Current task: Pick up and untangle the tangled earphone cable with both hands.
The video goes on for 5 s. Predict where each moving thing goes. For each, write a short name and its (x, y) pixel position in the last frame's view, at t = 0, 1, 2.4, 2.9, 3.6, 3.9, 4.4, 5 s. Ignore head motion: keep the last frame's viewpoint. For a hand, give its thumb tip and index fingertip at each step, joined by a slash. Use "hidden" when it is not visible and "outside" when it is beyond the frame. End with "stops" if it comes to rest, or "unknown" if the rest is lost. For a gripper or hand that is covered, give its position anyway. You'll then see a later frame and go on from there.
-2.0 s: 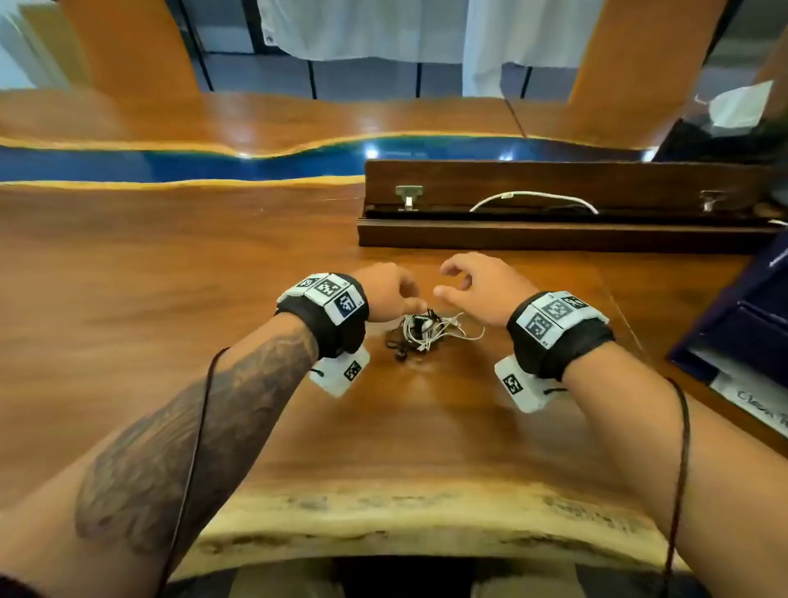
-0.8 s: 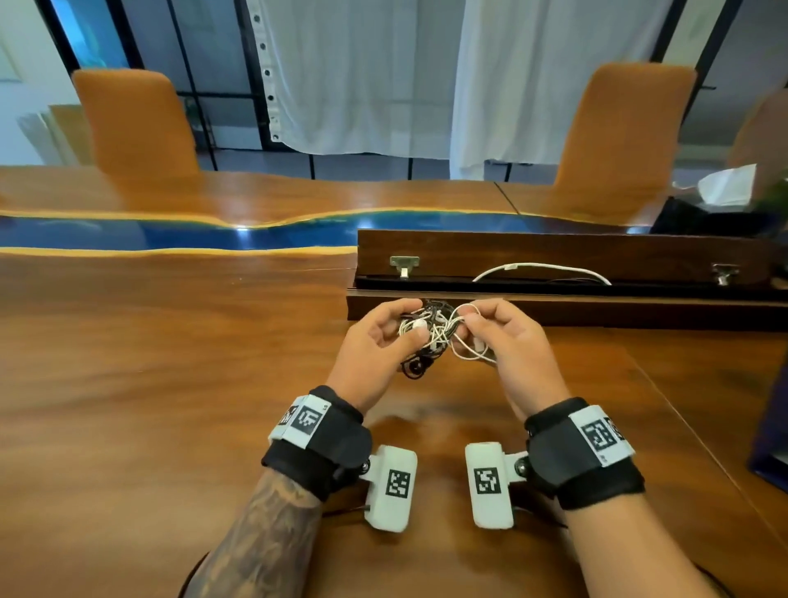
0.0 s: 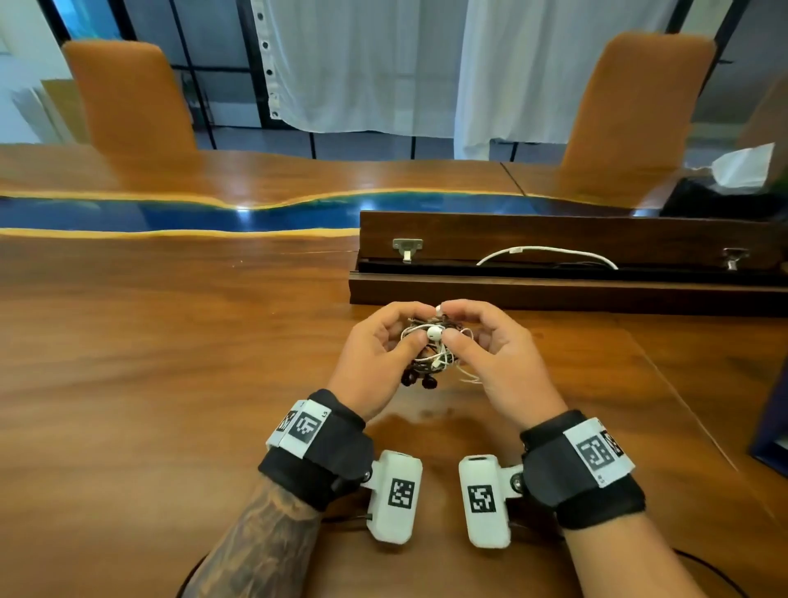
tangled black and white earphones: (432, 349) (434, 343) (434, 358) (427, 351) (437, 361) (436, 355) (437, 346) (417, 327)
left hand: (420, 335)/(431, 314) (414, 329)/(421, 302) (422, 329)/(426, 328) (410, 322)/(420, 317) (429, 335)/(432, 313) (412, 327)/(429, 303) (417, 329)/(427, 308) (385, 311)/(393, 294)
right hand: (447, 333)/(441, 308) (451, 328)/(443, 323) (448, 336)/(449, 325) (443, 343)/(439, 325) (445, 334)/(436, 319) (444, 337)/(444, 317) (458, 320)/(452, 314) (448, 326)/(446, 309)

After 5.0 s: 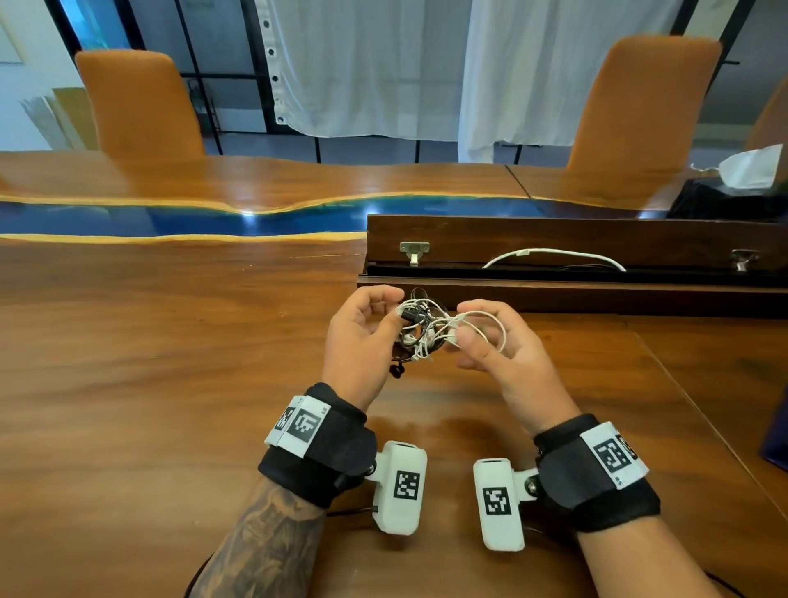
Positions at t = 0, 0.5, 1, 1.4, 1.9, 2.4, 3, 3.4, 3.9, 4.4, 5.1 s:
tangled black and white earphones: (427, 330) (458, 338) (441, 329) (435, 336) (438, 339) (447, 350) (448, 360) (443, 355) (451, 363) (436, 362) (445, 354)
left hand: (396, 314)/(403, 297) (451, 347)/(450, 316) (423, 322)/(423, 316) (431, 326)/(426, 310) (423, 313)/(434, 310) (429, 328)/(433, 327) (446, 343)/(454, 325) (435, 327)/(437, 325) (436, 331)/(441, 333) (417, 321)/(426, 322) (438, 322)/(438, 323)
right hand: (459, 329)/(456, 312) (479, 317)/(463, 334) (476, 330)/(469, 303) (470, 324)/(463, 320) (451, 342)/(453, 328) (466, 328)/(460, 329) (467, 323)/(461, 336) (464, 321)/(469, 338) (468, 341)/(456, 332) (457, 351)/(454, 344) (439, 357)/(453, 342)

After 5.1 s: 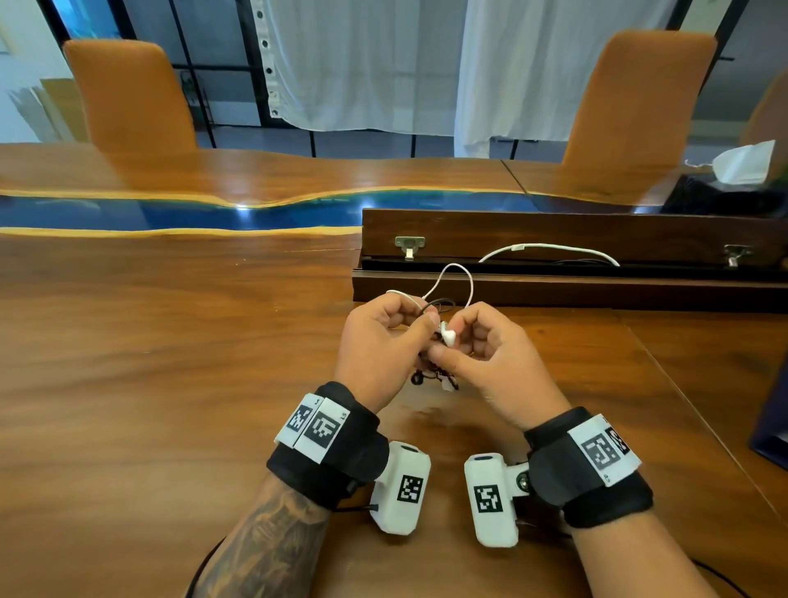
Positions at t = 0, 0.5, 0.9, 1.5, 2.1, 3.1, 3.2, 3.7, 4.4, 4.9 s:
tangled black and white earphones: (438, 348) (434, 344) (423, 328) (417, 287) (424, 336) (444, 331) (440, 332) (444, 333) (426, 314) (433, 311)
left hand: (432, 316)/(432, 317) (433, 319)/(435, 314) (385, 294)/(388, 302) (297, 278)/(298, 272) (395, 290)/(404, 301) (428, 323)/(433, 337) (426, 322)/(431, 339) (433, 318)/(449, 318) (394, 311)/(407, 321) (402, 300)/(411, 306)
right hand: (433, 351)/(446, 336) (437, 341)/(445, 322) (484, 326)/(473, 323) (571, 292)/(571, 284) (455, 348)/(447, 304) (461, 327)/(479, 308) (464, 327)/(481, 306) (453, 334)/(450, 324) (534, 292)/(530, 285) (490, 290)/(480, 291)

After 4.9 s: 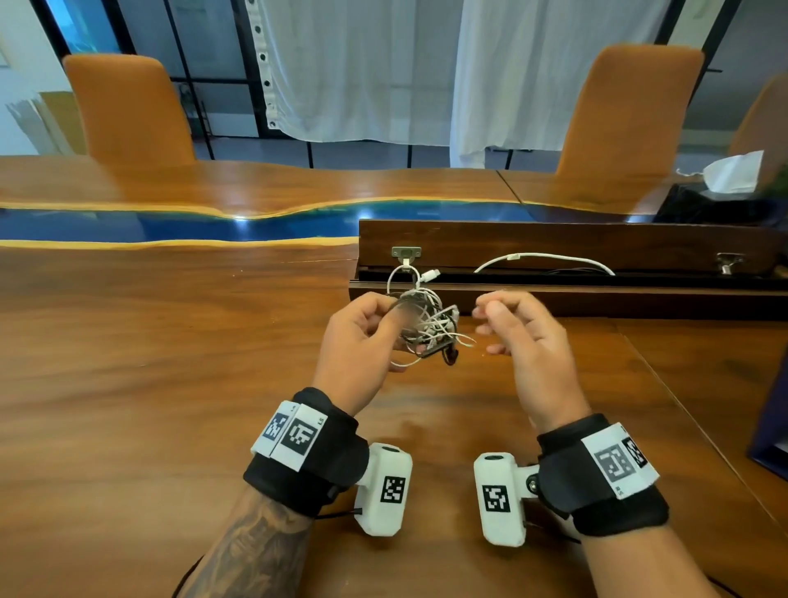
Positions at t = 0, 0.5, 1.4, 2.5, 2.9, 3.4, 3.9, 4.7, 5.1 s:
tangled black and white earphones: (430, 323) (437, 324) (434, 326) (436, 333) (431, 328) (424, 321) (425, 332) (444, 346) (452, 345)
left hand: (398, 312)/(407, 318) (439, 326)/(433, 314) (427, 339)/(422, 307) (433, 337)/(437, 318) (400, 321)/(413, 310) (389, 321)/(401, 311) (402, 310)/(422, 314) (432, 330)/(414, 305) (433, 332)/(447, 326)
right hand: (486, 301)/(476, 303) (454, 341)/(459, 320) (462, 333)/(458, 327) (442, 345)/(443, 323) (485, 306)/(480, 321) (543, 286)/(519, 314) (468, 323)/(461, 310) (458, 333)/(442, 334) (467, 323)/(453, 326)

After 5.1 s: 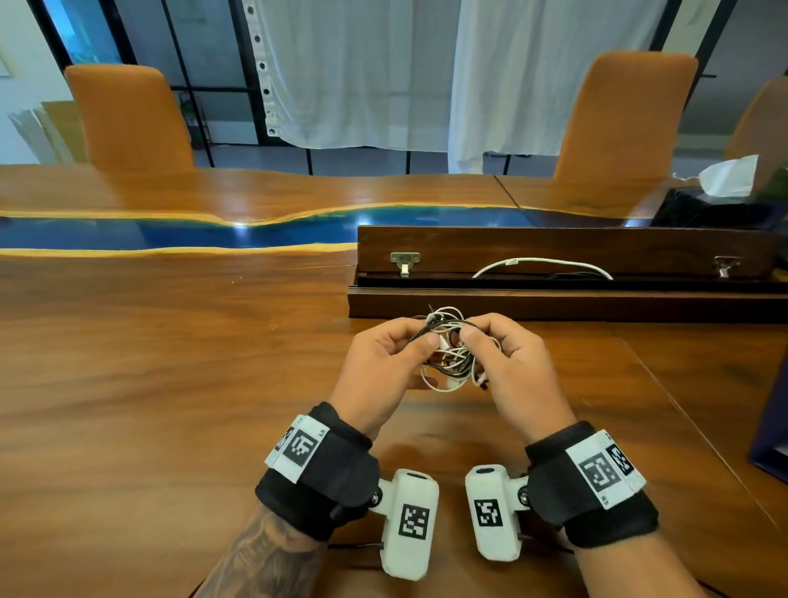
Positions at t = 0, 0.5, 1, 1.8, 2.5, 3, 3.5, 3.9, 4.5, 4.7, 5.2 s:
tangled black and white earphones: (451, 350) (445, 343) (444, 342) (448, 341) (435, 337) (446, 334) (439, 325) (441, 332) (445, 326) (449, 330) (465, 341)
left hand: (432, 337)/(445, 332) (427, 333)/(432, 321) (428, 329)/(444, 326) (415, 328)/(424, 337) (420, 317)/(426, 324) (434, 345)/(446, 323) (432, 342)/(438, 306) (446, 344)/(446, 309) (432, 339)/(438, 317) (444, 340)/(445, 327) (403, 314)/(409, 317)
right hand: (465, 329)/(451, 331) (447, 344)/(440, 330) (453, 338)/(459, 320) (499, 309)/(505, 295) (458, 336)/(451, 328) (439, 350)/(438, 343) (470, 334)/(454, 308) (465, 334)/(444, 318) (458, 338)/(453, 324) (462, 332)/(460, 318) (475, 341)/(476, 321)

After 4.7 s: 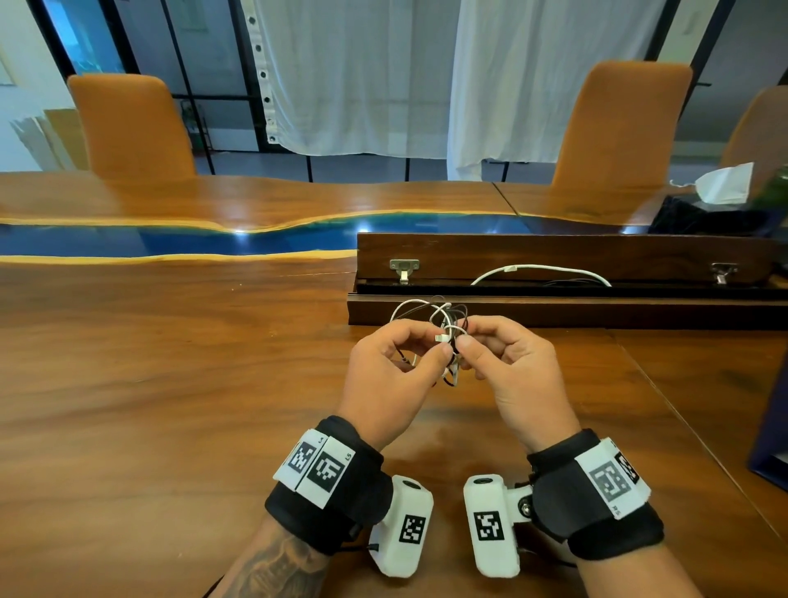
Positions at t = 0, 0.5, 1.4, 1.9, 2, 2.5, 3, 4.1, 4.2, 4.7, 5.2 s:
tangled black and white earphones: (448, 338) (464, 348) (447, 356) (424, 341) (422, 341) (404, 338) (426, 343) (449, 342) (454, 349) (433, 357) (398, 308)
left hand: (443, 347)/(444, 334) (402, 322)/(408, 324) (457, 360)/(449, 331) (404, 325)/(412, 330) (398, 322)/(407, 325) (370, 317)/(387, 323) (408, 338)/(416, 323) (397, 330)/(396, 329) (416, 331)/(411, 328) (437, 357)/(438, 323) (388, 314)/(383, 290)
right hand: (461, 340)/(458, 325) (474, 349)/(475, 328) (472, 333)/(458, 335) (429, 361)/(431, 327) (432, 358)/(435, 322) (529, 305)/(504, 323) (451, 341)/(435, 336) (499, 329)/(494, 333) (493, 328)/(489, 332) (456, 337)/(438, 320) (413, 398)/(409, 390)

